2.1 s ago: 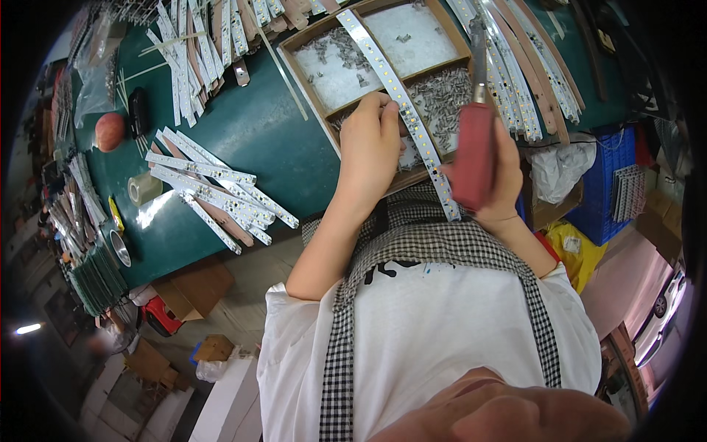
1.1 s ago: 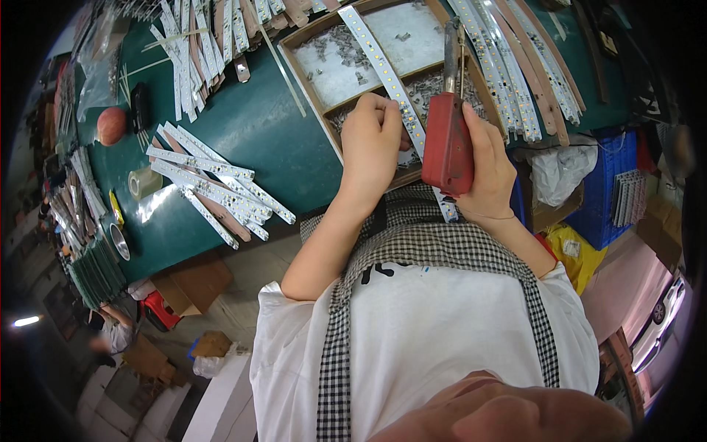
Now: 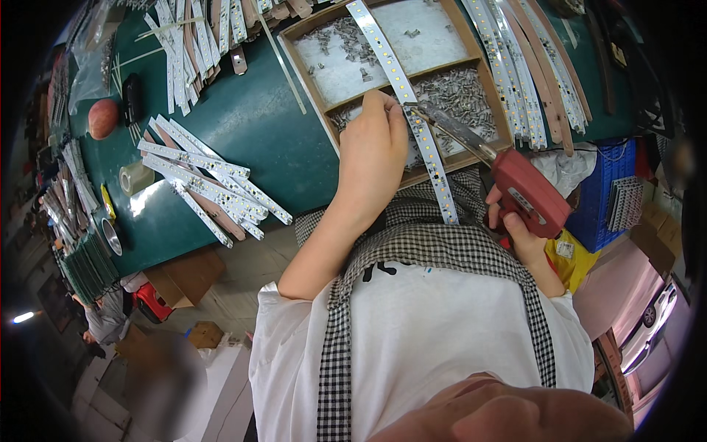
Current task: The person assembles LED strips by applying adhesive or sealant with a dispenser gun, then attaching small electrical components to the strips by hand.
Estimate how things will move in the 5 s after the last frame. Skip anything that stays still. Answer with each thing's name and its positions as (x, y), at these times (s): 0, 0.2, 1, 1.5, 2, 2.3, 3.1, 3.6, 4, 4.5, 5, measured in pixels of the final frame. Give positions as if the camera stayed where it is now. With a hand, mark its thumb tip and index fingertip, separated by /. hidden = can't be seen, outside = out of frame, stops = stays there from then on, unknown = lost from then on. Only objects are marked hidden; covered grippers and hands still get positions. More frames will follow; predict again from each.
red soldering gun: (521, 186) (521, 183) (530, 190) (463, 135) (459, 132) (459, 131) (459, 131) (461, 134) (535, 139) (587, 122) (598, 149)
white LED strip: (410, 106) (411, 105) (411, 105) (412, 106) (409, 106) (409, 106) (406, 106) (408, 108) (399, 100) (193, 158) hidden
left hand: (395, 108)/(391, 110) (395, 107)/(390, 111) (394, 107)/(389, 110) (394, 105)/(388, 105) (381, 108)/(380, 98) (385, 110)/(381, 101) (381, 115)/(375, 113) (372, 127)/(368, 124) (412, 141)/(412, 140) (195, 192)/(198, 192) (224, 153)/(220, 150)
right hand: (502, 218)/(498, 172) (498, 217)/(497, 172) (508, 216)/(505, 178) (447, 163)/(493, 108) (447, 157)/(485, 106) (448, 157)/(484, 105) (449, 156)/(483, 106) (449, 158)/(486, 108) (499, 141)/(562, 120) (569, 134)/(612, 118) (566, 142)/(611, 145)

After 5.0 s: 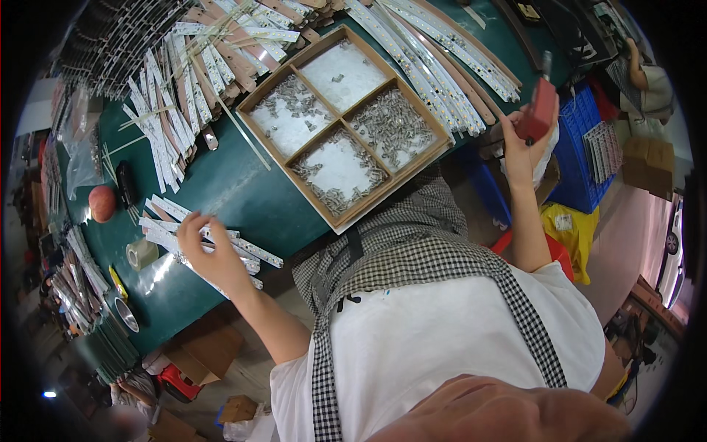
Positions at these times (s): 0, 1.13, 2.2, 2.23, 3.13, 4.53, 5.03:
red soldering gun: (538, 107) (488, 162) (485, 161) (486, 162) (466, 134) (468, 141) (475, 157)
white LED strip: hidden (342, 154) (353, 146) stops
left hand: (213, 219)/(209, 217) (370, 172)/(369, 169) (360, 166)/(357, 165) (358, 165)/(355, 164) (412, 191)/(410, 177) (339, 148)/(338, 147) (341, 146)/(328, 135)
right hand: (507, 116)/(548, 97) (440, 188)/(450, 160) (442, 188)/(449, 162) (442, 188)/(450, 162) (421, 178)/(423, 144) (434, 180)/(435, 148) (452, 191)/(441, 153)

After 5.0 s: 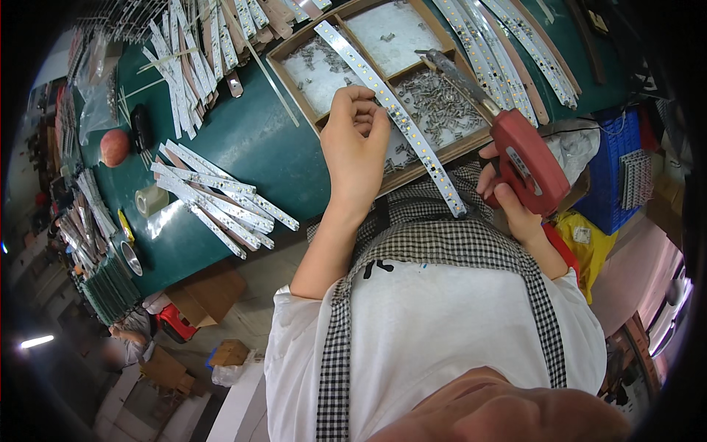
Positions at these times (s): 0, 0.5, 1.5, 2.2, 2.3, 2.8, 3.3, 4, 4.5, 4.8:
red soldering gun: (525, 157) (518, 170) (528, 168) (513, 174) (514, 173) (512, 173) (509, 177) (563, 173) (556, 108) (580, 113)
white LED strip: (398, 114) (399, 111) (398, 114) (398, 114) (398, 114) (398, 113) (399, 113) (398, 115) (390, 119) (236, 163)
left hand: (382, 111)/(370, 96) (381, 108)/(370, 91) (387, 114)/(372, 82) (379, 114)/(369, 92) (380, 113)/(369, 92) (381, 115)/(372, 93) (382, 114)/(373, 94) (382, 115)/(371, 92) (405, 141)/(384, 127) (240, 167)/(225, 166)
right hand: (494, 186)/(489, 142) (500, 204)/(506, 136) (512, 197)/(504, 149) (496, 209)/(499, 146) (495, 208)/(500, 148) (499, 205)/(488, 182) (489, 203)/(488, 174) (530, 191)/(539, 145) (544, 116)/(586, 102) (545, 117)/(589, 105)

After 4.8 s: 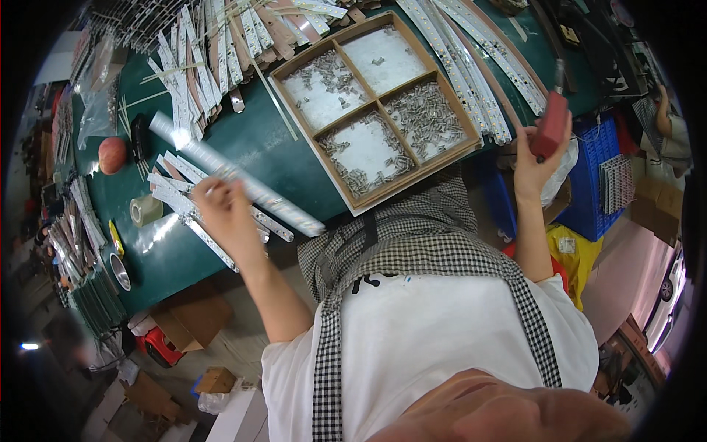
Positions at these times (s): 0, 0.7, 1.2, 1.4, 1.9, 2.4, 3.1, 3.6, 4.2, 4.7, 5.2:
red soldering gun: (550, 120) (488, 192) (527, 165) (531, 160) (531, 160) (532, 160) (533, 160) (528, 161) stops
white LED strip: (508, 69) (372, 119) (384, 129) stops
left hand: (238, 180)/(224, 179) (382, 117)/(360, 110) (391, 140)/(364, 118) (367, 137)/(360, 131) (378, 178)/(380, 170) (366, 168)/(370, 157) (363, 141)/(361, 133) (367, 126)/(365, 121) (367, 123)/(368, 122) (370, 124)/(366, 126) (364, 123)/(360, 120)
right hand: (518, 128)/(558, 112) (437, 202)/(457, 175) (486, 182)/(498, 147) (492, 177)/(506, 142) (496, 175)/(512, 140) unknown

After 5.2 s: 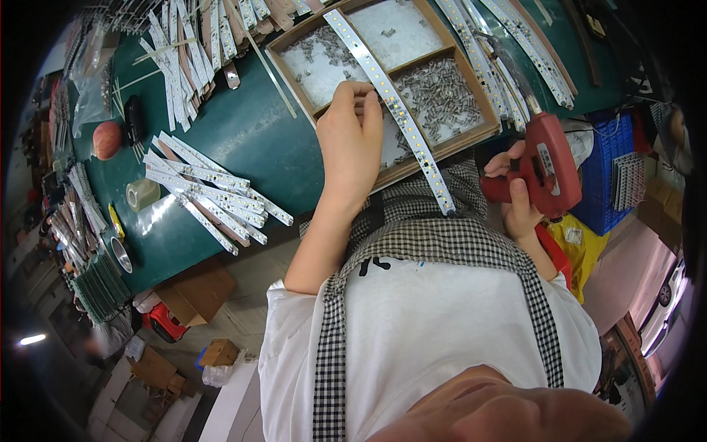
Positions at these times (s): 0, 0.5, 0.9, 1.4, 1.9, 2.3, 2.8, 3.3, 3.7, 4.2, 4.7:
red soldering gun: (548, 159) (542, 163) (537, 169) (524, 174) (506, 165) (500, 170) (587, 157) (559, 85) (623, 164) (579, 218) (573, 177)
white LED strip: (398, 106) (398, 105) (397, 104) (398, 105) (398, 104) (399, 104) (395, 108) (352, 99) hidden hidden hidden
white LED strip: hidden hidden hidden hidden hidden hidden hidden hidden (530, 52) (446, 71) (377, 90)
left hand: (374, 98)/(370, 94) (380, 97)/(369, 80) (381, 98)/(369, 77) (379, 102)/(361, 73) (381, 102)/(362, 75) (380, 103)/(363, 77) (380, 101)/(362, 77) (365, 129)/(339, 114) (192, 186)/(178, 189) (483, 117)/(455, 95) (400, 122)/(386, 114)
right hand: (515, 180)/(514, 144) (506, 186)/(511, 140) (506, 191)/(498, 149) (506, 203)/(504, 145) (488, 195)/(485, 149) (483, 196)/(482, 159) (541, 156)/(568, 128) (549, 100)/(582, 78) (586, 138)/(602, 136) (530, 187)/(545, 182) (532, 176)/(551, 146)

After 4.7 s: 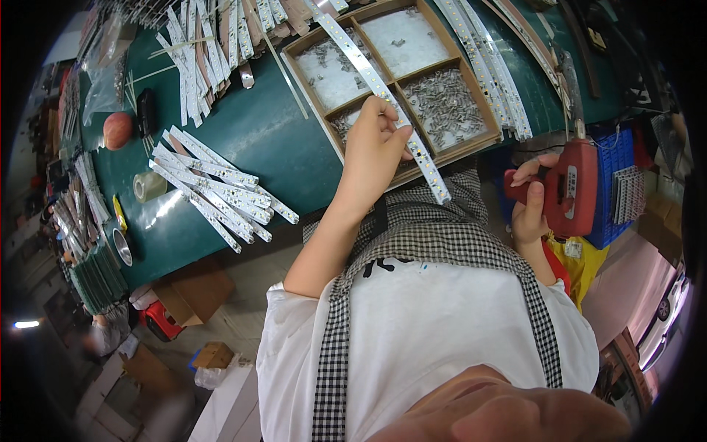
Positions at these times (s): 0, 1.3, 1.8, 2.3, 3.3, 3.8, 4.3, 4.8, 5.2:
red soldering gun: (571, 182) (568, 171) (564, 169) (565, 172) (561, 164) stops
white LED strip: (386, 97) (396, 98) (396, 97) (392, 102) (403, 113) stops
left hand: (407, 128)/(393, 121) (381, 103)/(381, 96) (392, 107)/(388, 97) (391, 113)/(388, 107) (389, 108)/(388, 105) (386, 113)/(386, 109) (385, 107)/(383, 100) (387, 112)/(388, 108) (387, 109)/(386, 100)
right hand: (532, 181)/(549, 153) (532, 178)/(553, 145) (530, 176)/(540, 147) (532, 179)/(543, 149) (526, 174)/(539, 142) (530, 172)/(538, 143) unknown

